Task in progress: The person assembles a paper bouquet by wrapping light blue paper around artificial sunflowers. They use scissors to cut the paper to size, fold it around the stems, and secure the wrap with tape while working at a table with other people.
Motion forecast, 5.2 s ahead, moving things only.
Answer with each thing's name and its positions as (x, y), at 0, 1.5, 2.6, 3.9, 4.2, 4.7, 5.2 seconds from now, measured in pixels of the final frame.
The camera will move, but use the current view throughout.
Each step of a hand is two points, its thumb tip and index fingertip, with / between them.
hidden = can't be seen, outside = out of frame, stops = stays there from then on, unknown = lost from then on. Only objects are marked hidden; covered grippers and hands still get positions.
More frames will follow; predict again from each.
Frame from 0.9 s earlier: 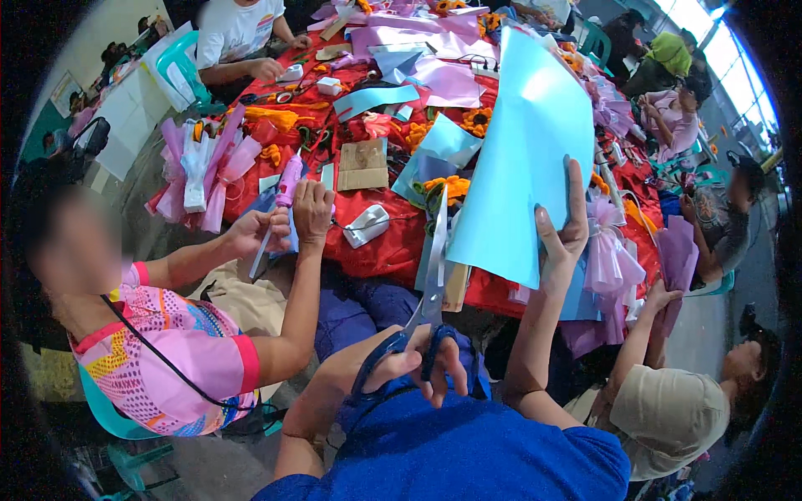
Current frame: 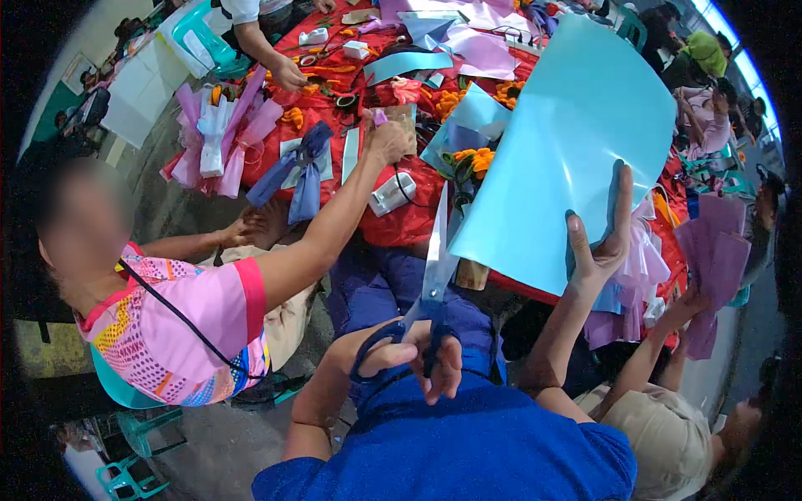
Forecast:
blue-handled scissors: (430, 302) (414, 319) (410, 330) (388, 342) (398, 325) (394, 333) (390, 314)
large light blue paper sheet: (566, 160) (530, 193) (532, 207) (516, 216) (512, 227) (506, 229) (489, 236)
left hand: (416, 353)/(452, 368) (406, 365)/(431, 367) (408, 369)/(418, 381) (395, 374)/(411, 388) (385, 371)/(416, 381) (392, 371)/(403, 385) (374, 357)/(394, 374)
right hand: (560, 212)/(620, 169) (547, 233)/(589, 187) (536, 254)/(592, 192) (527, 262)/(572, 206) (514, 271)/(566, 201) (505, 274)/(563, 207) (485, 293)/(523, 222)

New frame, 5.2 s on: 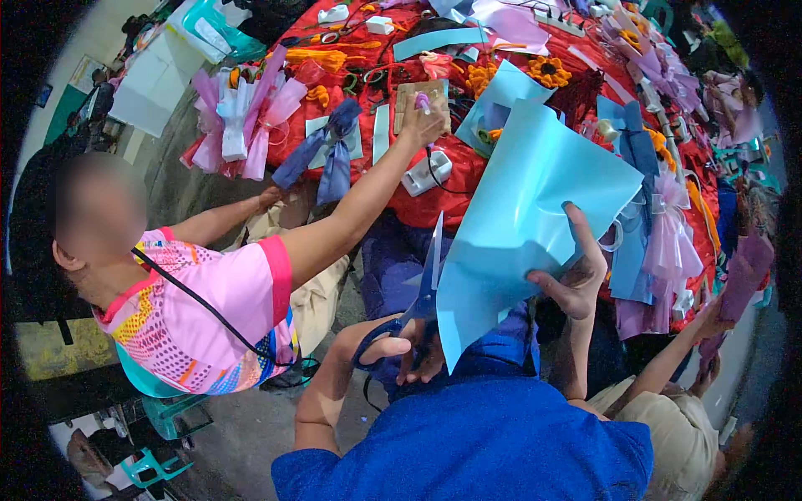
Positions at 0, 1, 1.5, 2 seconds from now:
blue-handled scissors: (424, 301) (397, 292) (379, 282) (395, 303)
large light blue paper sheet: (529, 219) (493, 240) (486, 257) (484, 271)
left hand: (406, 347)/(426, 363) (391, 329)/(415, 331) (372, 327)/(406, 314) (389, 342)/(411, 303)
right hand: (523, 280)/(565, 206) (499, 288)/(537, 213) (498, 305)/(535, 225) (502, 318)/(532, 238)

